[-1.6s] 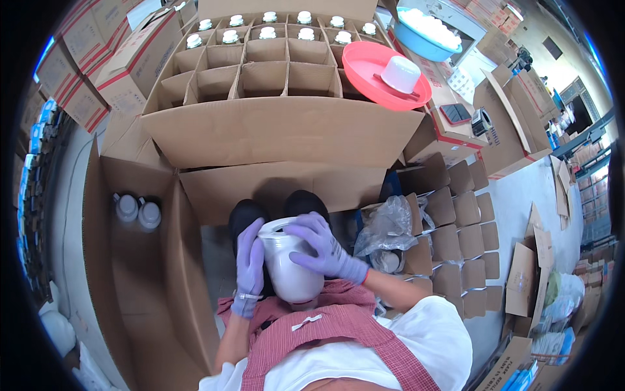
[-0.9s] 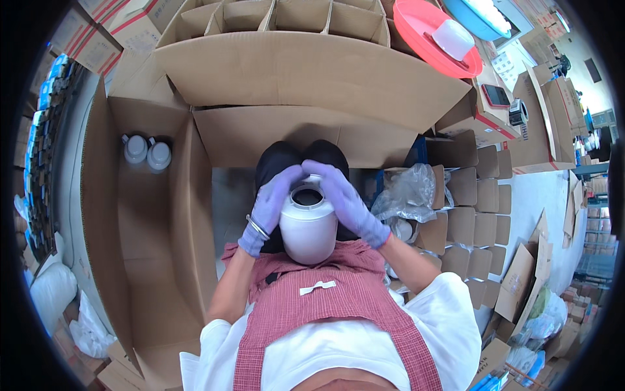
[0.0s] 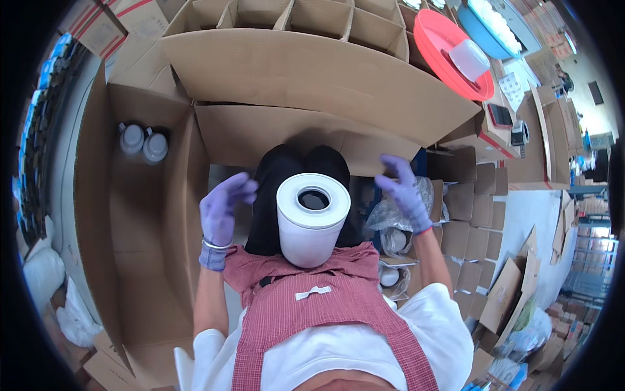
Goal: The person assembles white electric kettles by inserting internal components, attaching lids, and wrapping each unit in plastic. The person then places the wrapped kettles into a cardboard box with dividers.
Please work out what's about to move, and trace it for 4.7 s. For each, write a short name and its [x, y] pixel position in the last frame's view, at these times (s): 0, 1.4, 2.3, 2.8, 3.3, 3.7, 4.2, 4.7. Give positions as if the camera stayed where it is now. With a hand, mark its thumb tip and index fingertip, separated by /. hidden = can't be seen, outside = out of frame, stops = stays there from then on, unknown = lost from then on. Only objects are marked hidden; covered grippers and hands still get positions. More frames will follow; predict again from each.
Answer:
white kettle shell with handle: [310, 233] [310, 233] [310, 233] [310, 233] [310, 233] [309, 223] [271, 236] [302, 230]
round white base cap with black center: [313, 200] [291, 96] [362, 21] [367, 21] stops
silver glass vacuum liner: outside outside [406, 7] outside outside [313, 141] [321, 164] [329, 190]
left hand: [237, 195]/[252, 170] [292, 157]/[291, 108] [356, 56]/[355, 8] [360, 52]/outside outside [292, 134]/[286, 84] [243, 235]/[244, 216] [317, 232]/[296, 187]
right hand: [364, 187]/[369, 158] [299, 120]/[292, 88] [397, 9]/[403, 2] outside outside [347, 190]/[345, 166] [319, 262]/[322, 213] [313, 221]/[330, 152]

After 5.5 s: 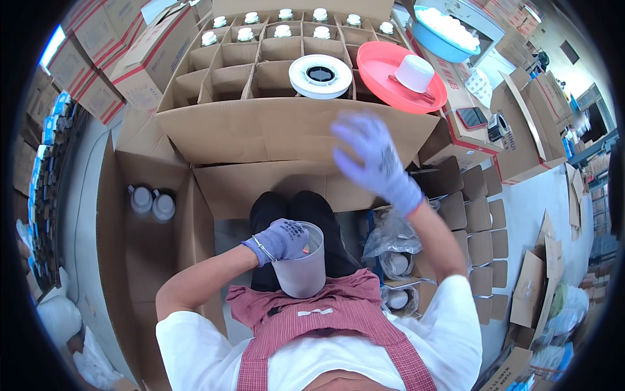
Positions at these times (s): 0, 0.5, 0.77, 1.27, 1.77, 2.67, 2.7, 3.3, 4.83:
white kettle shell with handle: [301, 266] [296, 263] [296, 263] [296, 263] [296, 263] [296, 263] [296, 263] [298, 269] [330, 230]
round white base cap with black center: [320, 75] [299, 129] [291, 173] [300, 171] [294, 188] [290, 222] [286, 230] [301, 246] [262, 233]
silver glass vacuum liner: [306, 245] [293, 249] [293, 249] [293, 249] [293, 249] hidden hidden hidden hidden
left hand: [306, 251]/[297, 242] [251, 170]/[270, 154] [254, 171]/[289, 161] [315, 208]/[306, 171] [254, 173]/[292, 166] [285, 257]/[294, 224] [284, 260]/[295, 227] [289, 260]/[295, 232] [302, 227]/[315, 217]
right hand: [337, 156]/[335, 132] [325, 115]/[328, 84] [311, 174]/[284, 174] [297, 185]/[292, 156] [300, 200]/[288, 164] [321, 187]/[322, 198] [318, 188]/[316, 195] [299, 241]/[285, 227] [362, 205]/[344, 194]

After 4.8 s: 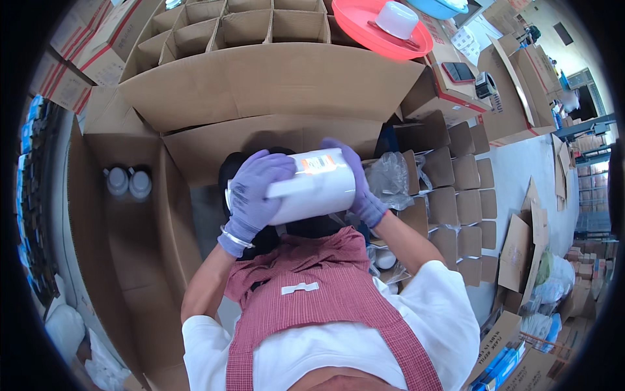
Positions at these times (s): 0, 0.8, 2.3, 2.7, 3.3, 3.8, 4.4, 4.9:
white kettle shell with handle: [303, 186] [239, 157] [226, 193] [223, 202] [232, 209] [240, 188] [271, 213] [271, 213]
round white base cap with black center: [232, 197] [236, 109] [242, 162] [247, 176] [264, 192] [277, 166] [265, 175] [265, 175]
white plastic cup lid: [396, 20] [396, 20] [212, 243] [200, 238] hidden hidden [284, 258] [284, 258]
red two-pronged wrench: [394, 36] hidden [380, 27] [371, 34] [292, 198] [307, 153] [387, 37] [387, 37]
clear plastic bag: [389, 180] [389, 180] [389, 180] [389, 180] [389, 180] [389, 180] [389, 180] [377, 158]
left hand: [275, 187]/[288, 174] [217, 174]/[218, 158] [185, 190]/[199, 185] [198, 179]/[211, 184] [217, 179]/[225, 185] [201, 189]/[208, 179] [194, 220]/[201, 204] [277, 138]/[284, 126]
right hand: [338, 159]/[318, 148] [340, 63]/[355, 24] [384, 30]/[388, 22] [342, 45]/[337, 44] [281, 198]/[273, 188] [288, 148]/[295, 158] [417, 74]/[419, 66] [379, 123]/[376, 125]

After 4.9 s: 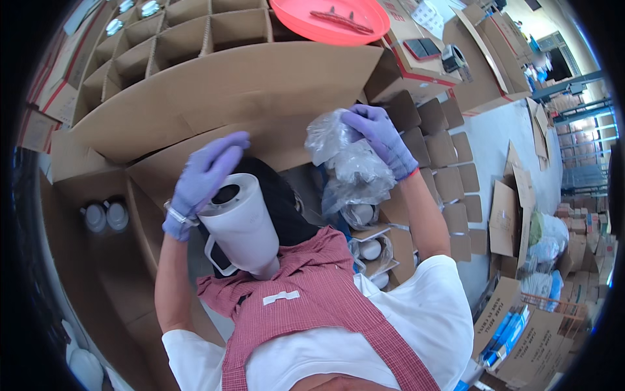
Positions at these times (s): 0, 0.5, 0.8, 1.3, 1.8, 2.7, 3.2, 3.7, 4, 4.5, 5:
white kettle shell with handle: [241, 229] [241, 229] [241, 229] [241, 229] [245, 225] [459, 179] hidden hidden hidden hidden hidden
clear plastic bag: [347, 156] [212, 97] [211, 94] [219, 134] [237, 194] [455, 186] hidden hidden hidden hidden hidden
white kettle shell with handle: [95, 218] [95, 218] [95, 218] [95, 218] [95, 218] [95, 218] [95, 218] [95, 218] [97, 217] [106, 230] [115, 265]
white plastic cup lid: [94, 215] [94, 215] [94, 215] [94, 215] [94, 215] [94, 215] [94, 215] [94, 215] [103, 234] [124, 268] [146, 218]
left hand: [234, 152]/[242, 137] [192, 142]/[194, 127] [177, 128]/[185, 105] [167, 170]/[173, 155] [211, 246]/[193, 226] [289, 216]/[299, 201] [177, 234]/[172, 222] [105, 207]/[91, 218] [107, 206]/[88, 210] [121, 277]/[119, 265] [135, 224]/[134, 212]
right hand: [345, 117]/[343, 119] [233, 16]/[218, 10] [232, 131]/[231, 93] [264, 138]/[267, 132] [292, 254]/[286, 235] [471, 195]/[482, 188] [431, 158]/[430, 153] [399, 162]/[399, 144] [352, 165]/[344, 150] [248, 163]/[231, 141] [147, 217]/[133, 197]

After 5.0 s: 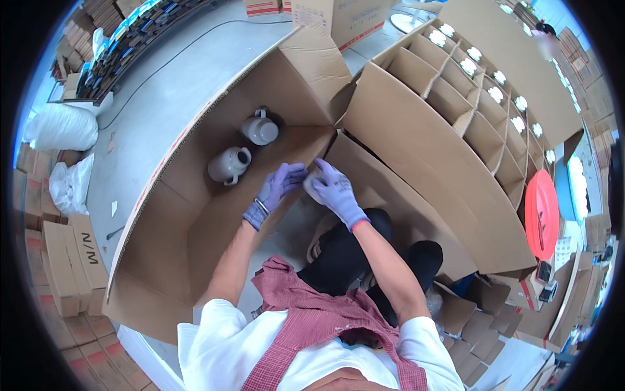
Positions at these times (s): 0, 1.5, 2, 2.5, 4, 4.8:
white kettle shell with handle: [228, 165] [212, 183] [251, 159] [378, 293] [385, 297] [385, 297]
white plastic cup lid: [314, 186] [552, 214] stops
round white base cap with black center: hidden hidden [263, 124] [391, 265] [399, 271] [431, 257]
left hand: [287, 168]/[292, 159] [229, 182]/[204, 184] [228, 196]/[239, 187] [381, 244]/[394, 229] [378, 261]/[392, 234] [414, 276]/[437, 279]
right hand: [312, 183]/[318, 157] [444, 284]/[449, 267] [398, 251]/[411, 227] [396, 284]/[406, 271] [423, 291]/[432, 270] [442, 250]/[448, 225]

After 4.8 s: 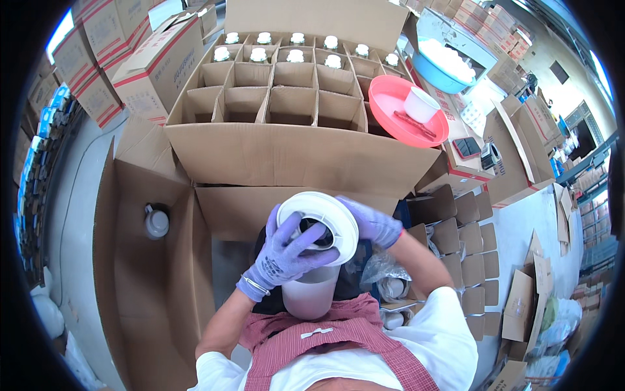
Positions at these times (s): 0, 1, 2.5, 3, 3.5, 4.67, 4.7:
white kettle shell with handle: [310, 291] [311, 275] [276, 282] [276, 250] [310, 285] stops
round white base cap with black center: [317, 230] [322, 108] [322, 108] [322, 108] [330, 107] [315, 227] [307, 240]
silver glass vacuum liner: [333, 63] [331, 41] [302, 258] [339, 258] [309, 269] stops
left hand: [316, 254]/[332, 245] [323, 244]/[329, 230] [298, 292]/[289, 254] [256, 249]/[260, 231] [318, 247]/[310, 232] [315, 266]/[329, 237] [307, 271]/[322, 244]
right hand: [318, 219]/[311, 195] [331, 19]/[347, 11] [299, 287]/[294, 231] [325, 281]/[337, 242] [327, 116]/[308, 92] [325, 220]/[315, 216] [329, 218]/[322, 219]

